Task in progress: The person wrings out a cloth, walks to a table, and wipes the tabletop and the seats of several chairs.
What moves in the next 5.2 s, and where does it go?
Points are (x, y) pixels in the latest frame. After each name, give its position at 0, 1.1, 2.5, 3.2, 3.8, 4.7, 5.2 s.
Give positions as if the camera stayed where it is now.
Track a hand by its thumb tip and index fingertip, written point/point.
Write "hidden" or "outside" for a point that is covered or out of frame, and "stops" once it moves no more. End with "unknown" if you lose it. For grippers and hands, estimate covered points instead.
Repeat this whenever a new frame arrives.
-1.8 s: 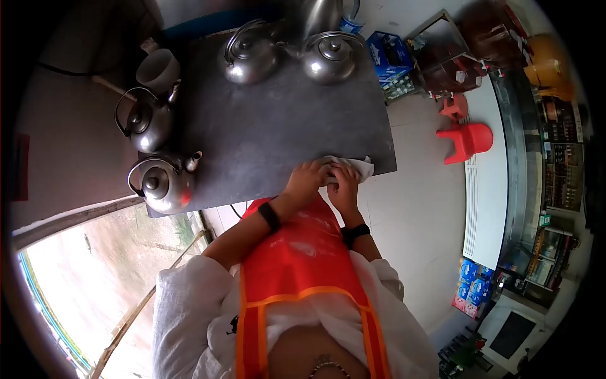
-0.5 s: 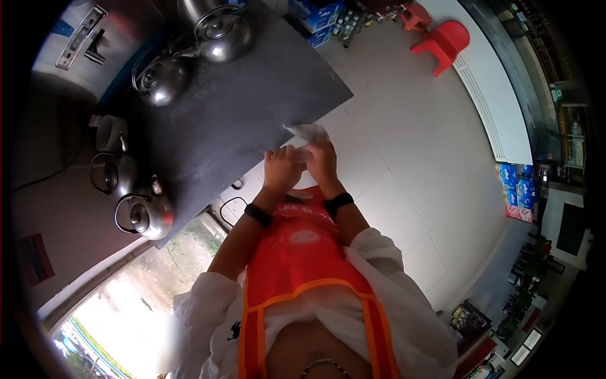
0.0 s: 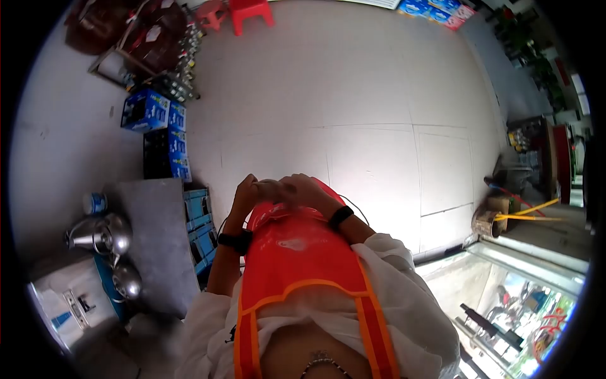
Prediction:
off-white cleaning cloth: (272, 190) (468, 108) (536, 128) (542, 128) (543, 118) (544, 90) (550, 100)
left hand: (257, 183)/(256, 185) (428, 87)/(429, 88) (534, 125)/(532, 124) (536, 123)/(534, 121) (542, 111)/(541, 111) (544, 87)/(544, 87) (549, 95)/(548, 95)
right hand: (281, 194)/(280, 187) (469, 113)/(463, 111) (538, 128)/(538, 126) (549, 134)/(549, 132) (546, 125)/(546, 125) (544, 95)/(544, 94) (551, 104)/(551, 105)

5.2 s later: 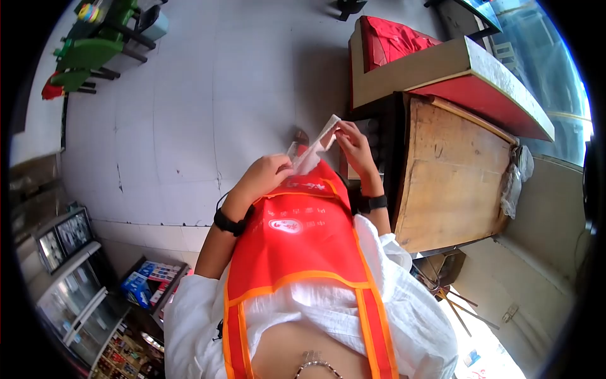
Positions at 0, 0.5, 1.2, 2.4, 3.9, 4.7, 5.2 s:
off-white cleaning cloth: (314, 150) (320, 13) outside outside outside outside outside
left hand: (290, 171)/(286, 168) (284, 22)/(279, 23) outside outside outside outside outside
right hand: (337, 136)/(335, 124) (338, 25)/(336, 18) outside outside outside outside outside

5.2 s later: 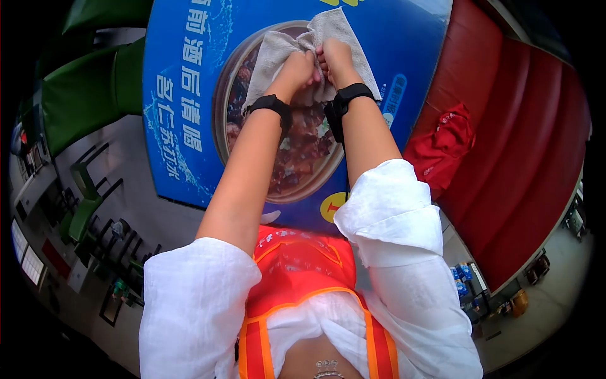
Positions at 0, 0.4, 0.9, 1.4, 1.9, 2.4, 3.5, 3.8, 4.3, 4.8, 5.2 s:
off-white cleaning cloth: (311, 57) (315, 21) outside outside (305, 43) (307, 204) (349, 168) (349, 168) (329, 205) (308, 249) (248, 296)
left hand: (311, 50)/(315, 78) (312, 8)/(321, 33) outside outside (315, 54)/(315, 81) (310, 228)/(308, 229) (365, 174)/(360, 192) (365, 171)/(360, 190) (338, 224)/(337, 236) (315, 273)/(317, 277) (277, 300)/(279, 296)
right hand: (322, 43)/(317, 49) (321, 2)/(314, 8) outside outside (324, 51)/(327, 58) (316, 214)/(320, 220) (371, 172)/(370, 177) (373, 170)/(372, 175) (352, 207)/(352, 212) (317, 241)/(316, 234) (248, 302)/(249, 297)

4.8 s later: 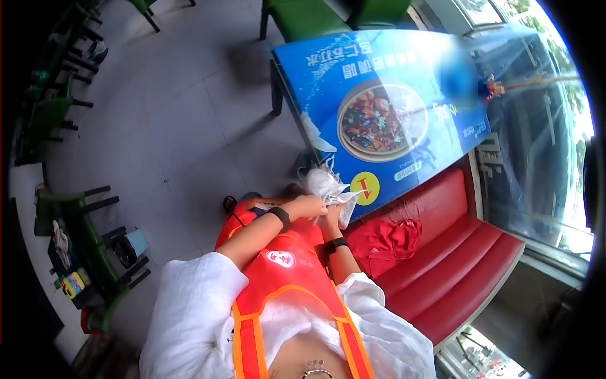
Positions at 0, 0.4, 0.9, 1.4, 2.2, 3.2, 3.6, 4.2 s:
off-white cleaning cloth: (329, 189) (201, 184) (117, 220) (63, 193) (36, 148) (23, 149) hidden hidden
left hand: (324, 210)/(314, 220) (214, 227)/(213, 228) (129, 220)/(131, 215) (55, 204)/(61, 202) (33, 158)/(35, 157) (21, 166)/(22, 166) unknown
right hand: (331, 196)/(331, 192) (199, 187)/(196, 189) (108, 212)/(115, 217) (63, 170)/(67, 176) (36, 135)/(39, 137) (23, 152)/(23, 152) unknown

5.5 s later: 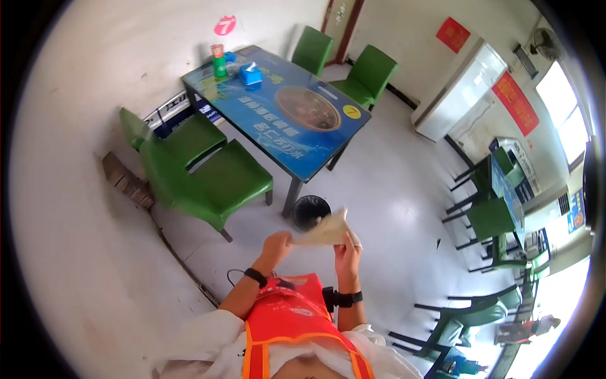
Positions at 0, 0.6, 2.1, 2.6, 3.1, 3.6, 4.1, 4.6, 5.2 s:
off-white cleaning cloth: (325, 232) (288, 176) (291, 103) (292, 99) (293, 95) stops
left hand: (296, 244)/(290, 242) (260, 173)/(258, 174) (283, 103)/(277, 97) (284, 99)/(278, 94) (286, 97)/(280, 92) stops
right hand: (346, 234)/(343, 231) (319, 161)/(319, 163) (292, 100)/(297, 96) (293, 97)/(297, 91) (292, 92)/(297, 86) stops

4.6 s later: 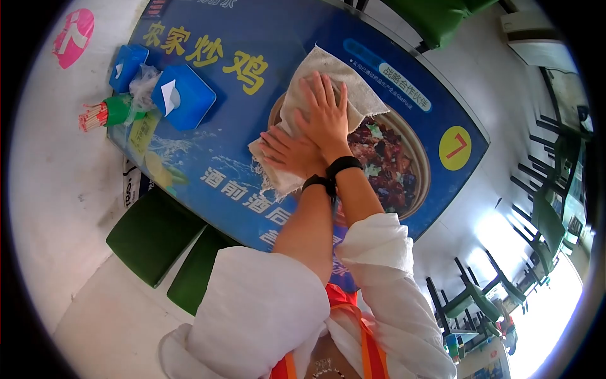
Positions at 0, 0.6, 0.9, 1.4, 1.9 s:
off-white cleaning cloth: (311, 119) (310, 119) (311, 119) (310, 127) (345, 195)
left hand: (296, 130)/(272, 126) (297, 127)/(273, 127) (296, 127)/(272, 127) (294, 126)/(270, 127) (342, 200)/(331, 181)
right hand: (298, 110)/(305, 81) (298, 109)/(303, 84) (297, 109)/(302, 83) (294, 109)/(299, 83) (347, 201)/(350, 181)

